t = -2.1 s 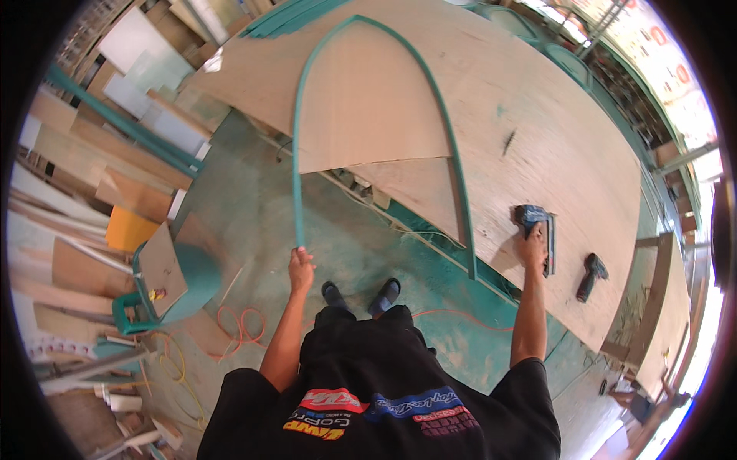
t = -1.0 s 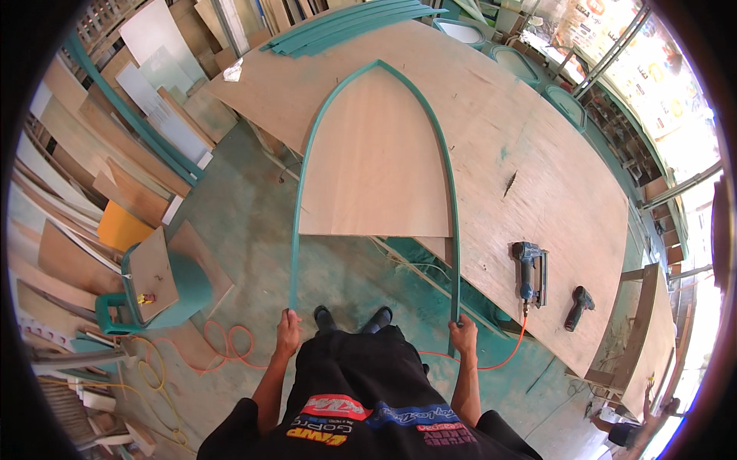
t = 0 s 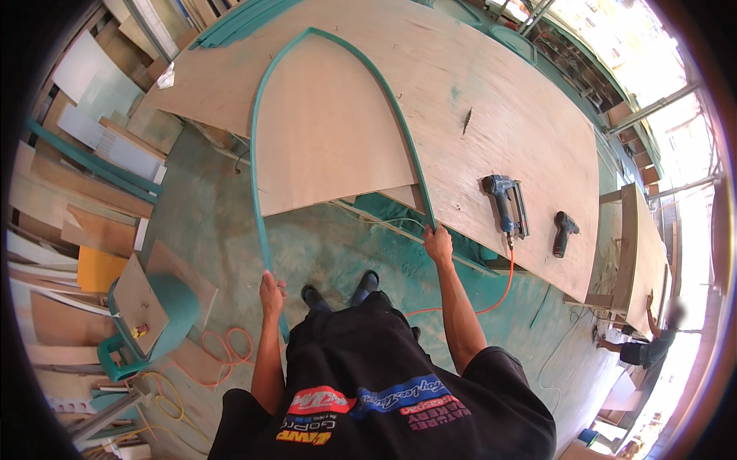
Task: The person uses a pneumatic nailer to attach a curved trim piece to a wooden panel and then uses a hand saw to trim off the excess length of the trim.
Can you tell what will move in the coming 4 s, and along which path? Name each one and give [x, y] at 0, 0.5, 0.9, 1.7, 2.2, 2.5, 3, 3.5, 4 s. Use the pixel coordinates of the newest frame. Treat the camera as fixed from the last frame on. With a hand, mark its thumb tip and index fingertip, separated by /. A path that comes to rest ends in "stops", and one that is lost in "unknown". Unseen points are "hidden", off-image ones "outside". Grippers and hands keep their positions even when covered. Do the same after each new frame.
arched plywood panel with teal trim: [329, 127] [328, 126] [324, 127] [323, 122] [334, 163] [338, 160] [279, 82] outside [272, 59]
left hand: [265, 270]/[275, 272] [266, 270]/[277, 274] [268, 270]/[280, 274] [261, 202]/[251, 206] [267, 245]/[266, 263] [270, 210]/[265, 225] [196, 163]/[203, 177] [249, 89]/[269, 91] [297, 130]/[310, 140]
right hand: [429, 227]/[430, 228] [429, 226]/[430, 228] [429, 225]/[430, 225] [407, 168]/[416, 167] [420, 234]/[426, 233] [415, 199]/[423, 210] [415, 149]/[421, 181] outside outside

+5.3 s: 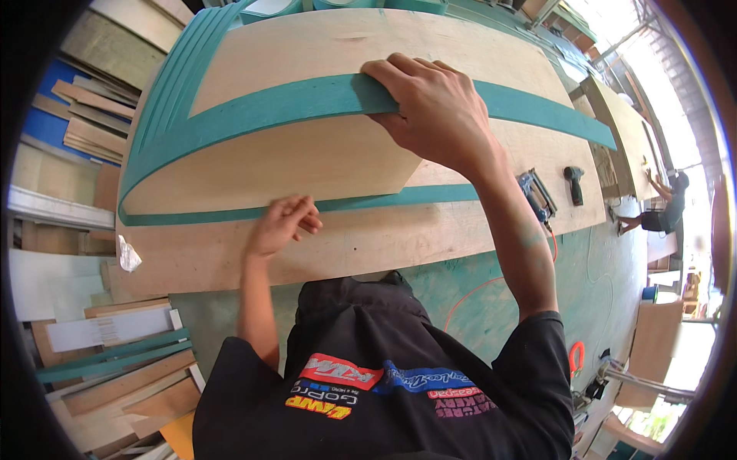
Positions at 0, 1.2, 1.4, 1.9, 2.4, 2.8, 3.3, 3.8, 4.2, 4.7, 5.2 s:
arched plywood panel with teal trim: [288, 161] [287, 273] [280, 272] [271, 273] [289, 268] [294, 260] [310, 165] [305, 158] [314, 153] [293, 147] [293, 147]
left hand: [306, 197]/[312, 215] [163, 290]/[161, 272] [165, 292]/[162, 276] [164, 287]/[160, 269] [158, 289]/[154, 266] [144, 262]/[145, 246] [147, 128]/[151, 136] [152, 123]/[163, 123] [161, 105]/[176, 88] [394, 249]/[384, 245] [405, 375]/[409, 356]
right hand: [375, 105]/[375, 72] [476, 328]/[460, 268] [479, 320]/[457, 258] [479, 312]/[461, 247] [469, 323]/[474, 251] [461, 304]/[466, 226] [453, 86]/[464, 67] [481, 102]/[501, 55] [477, 245]/[475, 234] [406, 359]/[402, 363] [393, 388]/[388, 387]

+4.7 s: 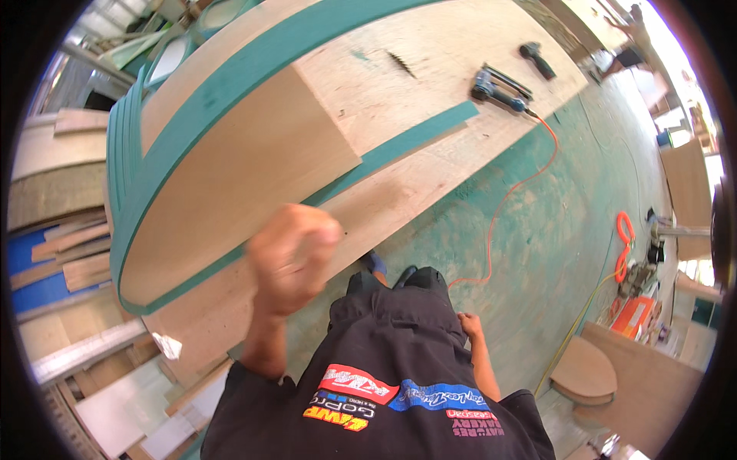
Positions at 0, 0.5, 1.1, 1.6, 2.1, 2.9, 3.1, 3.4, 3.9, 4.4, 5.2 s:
left hand: [336, 236]/[333, 233] [454, 334]/[452, 312] [504, 415]/[509, 403] [541, 417]/[544, 409] [555, 429]/[557, 422] [574, 417]/[574, 411] [583, 408]/[581, 404] [579, 400]/[576, 400] [588, 408]/[586, 407] [586, 411]/[584, 409] [570, 414]/[569, 412]
right hand: [458, 311]/[456, 315] [458, 344]/[453, 344] [438, 422]/[435, 420] [456, 424]/[452, 420] [470, 425]/[466, 422] [538, 448]/[536, 447] [547, 441]/[544, 440] [562, 432]/[559, 432] [579, 419]/[576, 419] stops

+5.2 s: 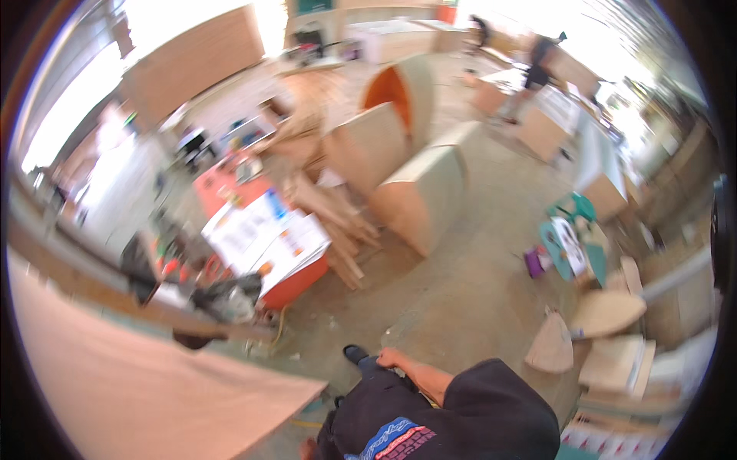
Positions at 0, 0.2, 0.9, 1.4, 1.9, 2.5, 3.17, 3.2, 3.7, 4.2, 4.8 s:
hand saw with wooden handle: hidden hidden [236, 274] [205, 280] [204, 261] [246, 245] [357, 417] [348, 436] outside hidden hidden
left hand: [317, 437]/[312, 438] [306, 435]/[311, 436] [340, 454]/[340, 452] outside [347, 447]/[345, 446] outside [342, 451]/[336, 444] [345, 456]/[336, 447] outside outside unknown
right hand: [377, 361]/[381, 361] [364, 361]/[368, 361] [219, 288]/[223, 290] [192, 288]/[181, 282] [188, 262]/[191, 266] [239, 243]/[243, 243] [366, 424]/[363, 420] [359, 440]/[355, 436] outside outside unknown

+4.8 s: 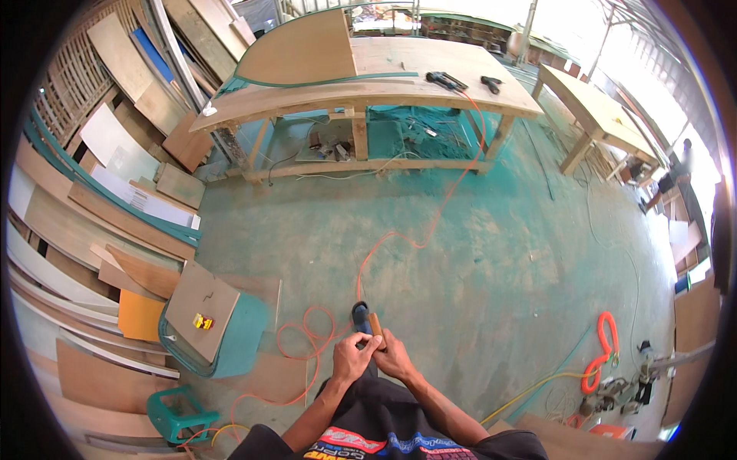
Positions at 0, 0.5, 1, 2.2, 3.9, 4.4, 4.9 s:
arched plywood panel with teal trim: [302, 52] [302, 52] [302, 52] [342, 29] hidden hidden [331, 38]
hand saw with wooden handle: [373, 322] [393, 116] [384, 88] [356, 95] [357, 99] [358, 102] [362, 95]
left hand: [380, 337]/[372, 341] [303, 129]/[299, 136] outside/[312, 2] [367, 5]/[354, 14] unknown
right hand: [370, 346]/[377, 341] [396, 139]/[395, 147] [379, 99]/[380, 105] [351, 100]/[353, 105] [352, 104]/[355, 108] [352, 107]/[355, 109] [356, 101]/[357, 104]

